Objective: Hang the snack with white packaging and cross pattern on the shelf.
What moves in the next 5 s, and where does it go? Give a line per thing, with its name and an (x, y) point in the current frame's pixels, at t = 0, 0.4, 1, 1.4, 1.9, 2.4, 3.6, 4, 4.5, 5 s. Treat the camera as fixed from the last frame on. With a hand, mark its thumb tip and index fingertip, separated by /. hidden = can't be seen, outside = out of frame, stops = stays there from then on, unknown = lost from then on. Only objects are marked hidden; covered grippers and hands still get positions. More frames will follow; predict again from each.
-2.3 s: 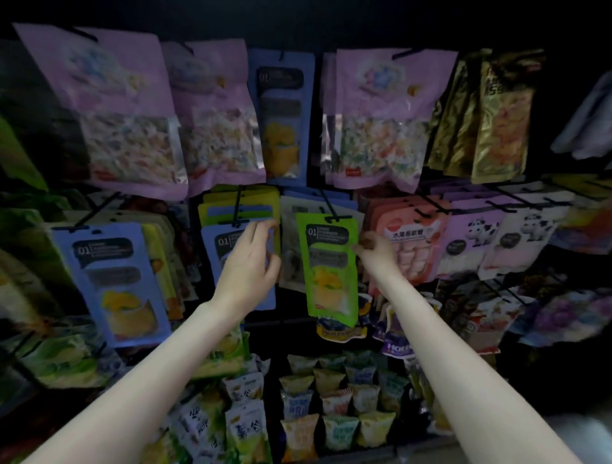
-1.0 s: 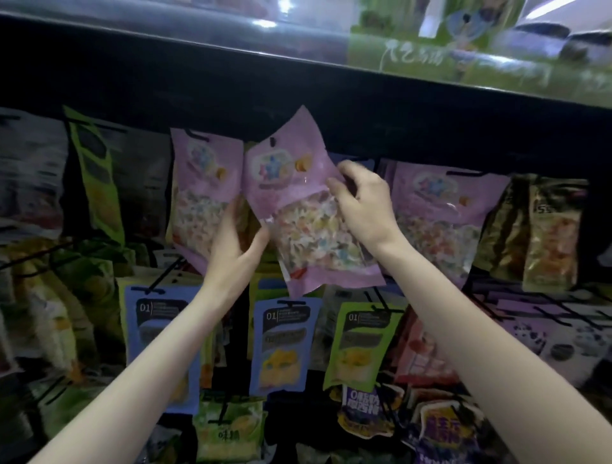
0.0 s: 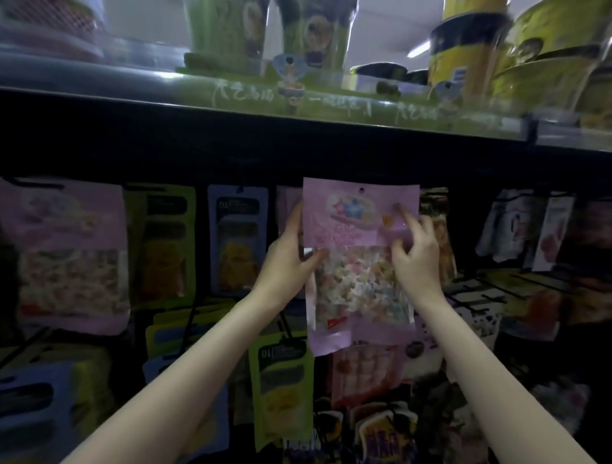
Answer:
pink cartoon candy bag: (360, 266) (359, 264) (362, 257) (358, 255) (325, 249) (325, 249) (325, 249) hidden hidden hidden
pink cartoon candy bag: (69, 256) (69, 256) (69, 256) (69, 256) (69, 256) (77, 251) (202, 280) (351, 272) (356, 256) (360, 258)
left hand: (330, 247)/(308, 193) (330, 247)/(301, 200) (360, 230)/(357, 191) (355, 245)/(357, 215) (253, 278)/(257, 250) (44, 301)/(35, 257) (163, 279)/(149, 227) (343, 270)/(341, 230) (353, 229)/(350, 187) (367, 225)/(363, 188)
right hand: (399, 236)/(396, 204) (389, 229)/(384, 200) (394, 225)/(393, 193) (369, 227)/(374, 194) (328, 254)/(335, 227) (82, 263)/(123, 227) (239, 252)/(233, 222) (371, 244)/(398, 206) (386, 218)/(394, 186) (382, 217)/(388, 190)

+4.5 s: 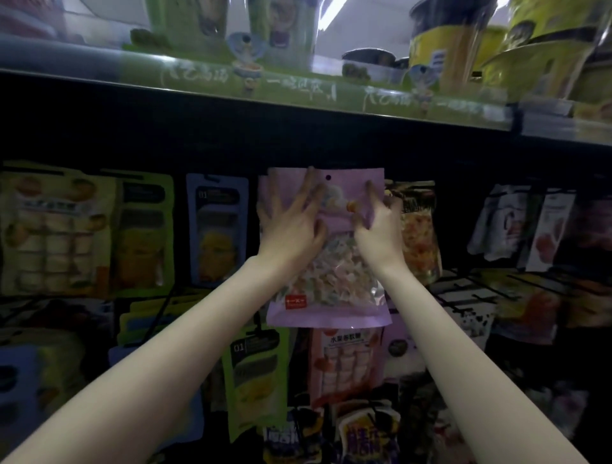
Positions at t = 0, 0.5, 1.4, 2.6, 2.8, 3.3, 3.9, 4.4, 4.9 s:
green dried mango pouch: (256, 381) (256, 381) (256, 381) (247, 417) (226, 392) (102, 305) (114, 263) (114, 234) (119, 227)
left hand: (324, 220)/(322, 176) (338, 217)/(337, 178) (334, 225)/(330, 191) (226, 354)/(225, 325) (199, 340)/(194, 306) (70, 240)/(85, 197) (92, 216)/(101, 180) (23, 269)/(9, 231) outside
right hand: (359, 209)/(369, 176) (356, 209)/(364, 180) (357, 213)/(353, 189) (259, 370)/(254, 361) (231, 343)/(224, 334) (120, 211)/(111, 176) (132, 198)/(125, 170) (96, 257)/(97, 225) (1, 370)/(22, 340)

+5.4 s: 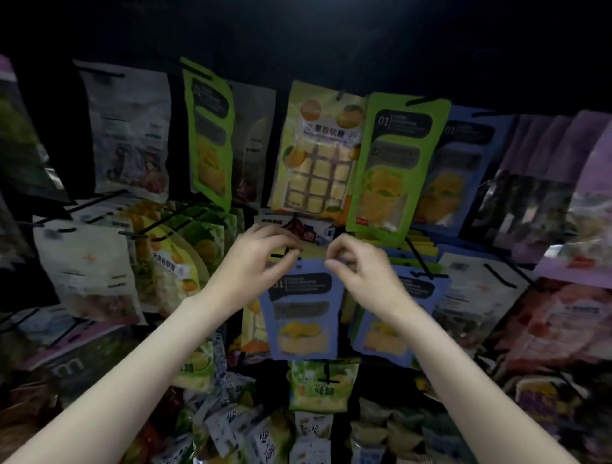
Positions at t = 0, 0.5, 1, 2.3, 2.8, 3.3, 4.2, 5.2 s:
blue dried mango pouch: (301, 311) (452, 279) (534, 195) (478, 175) (478, 175) (478, 175) hidden hidden
blue dried mango pouch: (402, 320) (402, 320) (402, 320) (402, 320) (414, 339) (569, 249) (500, 177) (558, 136)
green dried mango pouch: hidden hidden hidden hidden (406, 306) (406, 306) (406, 306) (496, 278)
left hand: (300, 249)/(300, 246) (446, 183)/(445, 181) (546, 141)/(565, 94) (435, 227)/(430, 213) (410, 274)/(408, 259) (511, 184)/(540, 134) (450, 201)/(449, 179) (439, 207)/(445, 169)
right hand: (319, 258)/(322, 260) (469, 234)/(476, 195) (570, 145)/(605, 100) (502, 209)/(496, 181) (439, 307)/(450, 315) (609, 166)/outside (509, 169)/(525, 125) (509, 181)/(513, 165)

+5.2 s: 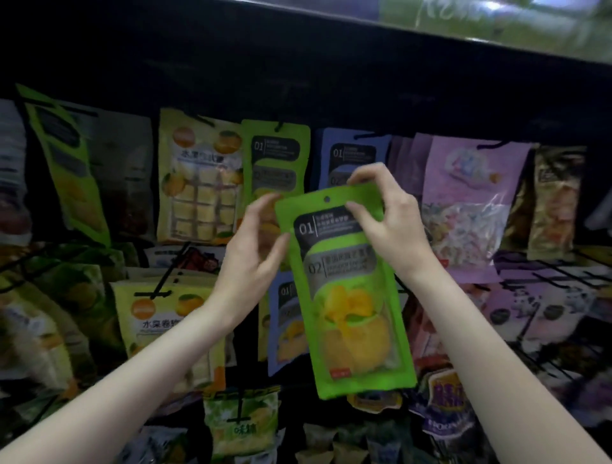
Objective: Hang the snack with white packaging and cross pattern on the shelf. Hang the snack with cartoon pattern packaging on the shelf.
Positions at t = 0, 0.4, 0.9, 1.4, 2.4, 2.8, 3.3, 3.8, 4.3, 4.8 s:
green dried mango pouch: (346, 292) (288, 213) (274, 211) (274, 185) stops
blue dried mango pouch: (286, 323) (286, 323) (286, 323) (286, 323) (386, 254) (384, 208) (353, 194) (349, 190) stops
white snack bag with orange cross: (360, 317) (360, 317) (360, 317) (360, 317) (360, 317) (360, 317) (360, 317) (360, 317) (369, 319) (447, 388)
left hand: (288, 229)/(285, 193) (247, 156)/(254, 105) (273, 190)/(252, 133) (266, 264)/(281, 238) (345, 214)/(355, 175) (356, 171)/(358, 125) (337, 232)/(337, 200) (340, 271)/(347, 247) (338, 278)/(336, 258) (382, 318)/(375, 286)
right hand: (347, 200)/(348, 185) (312, 128)/(297, 113) (300, 145)/(285, 122) (324, 266)/(312, 254) (408, 184)/(409, 169) (419, 144)/(398, 120) (372, 191)/(370, 154) (450, 300)/(438, 290) (397, 303)/(395, 302) (439, 323)/(436, 329)

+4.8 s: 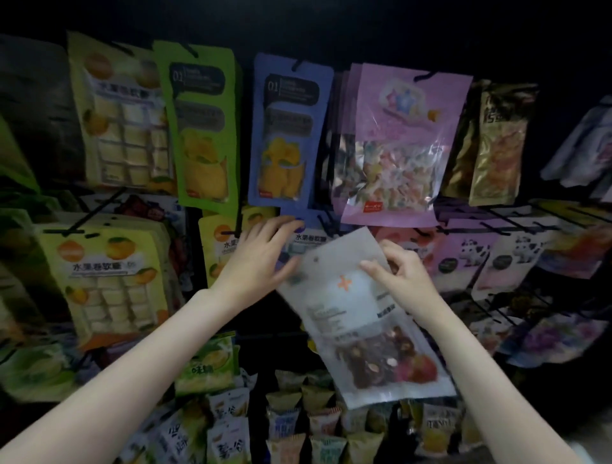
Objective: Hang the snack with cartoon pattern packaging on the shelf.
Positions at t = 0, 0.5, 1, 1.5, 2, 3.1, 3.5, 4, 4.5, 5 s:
white snack bag with orange cross: (363, 320) (184, 219) outside outside outside outside outside outside stops
green dried mango pouch: outside outside outside outside outside outside outside (5, 118) outside (170, 174)
left hand: (301, 255)/(302, 226) (83, 159)/(50, 122) outside outside outside outside outside outside outside (121, 149)/(86, 49)
right hand: (360, 260)/(356, 266) (160, 136)/(150, 133) outside outside outside outside outside outside outside (127, 114)/(143, 46)

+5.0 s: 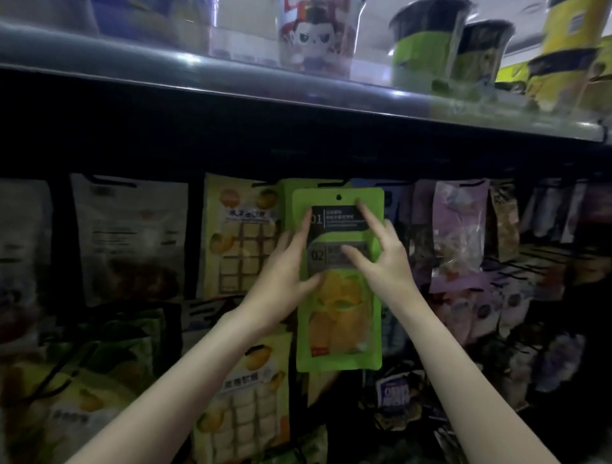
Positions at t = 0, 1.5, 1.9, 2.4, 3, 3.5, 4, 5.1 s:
green dried mango pouch: (338, 279) (316, 242) stops
yellow fruit roll candy bag: (241, 402) (241, 402) (244, 397) (238, 413) (257, 404) (318, 443) (367, 370) (341, 344)
left hand: (330, 268)/(310, 202) (294, 275)/(296, 240) (250, 332)/(254, 322) (249, 331)/(259, 329) (245, 330)/(246, 313) (244, 342)/(255, 328) (351, 340)/(343, 319) (323, 347)/(300, 321)
right hand: (340, 242)/(358, 198) (343, 251)/(338, 222) (280, 362)/(270, 323) (271, 365)/(268, 349) (287, 354)/(276, 345) (348, 373)/(337, 362) (398, 321)/(389, 314) (378, 319)/(382, 301)

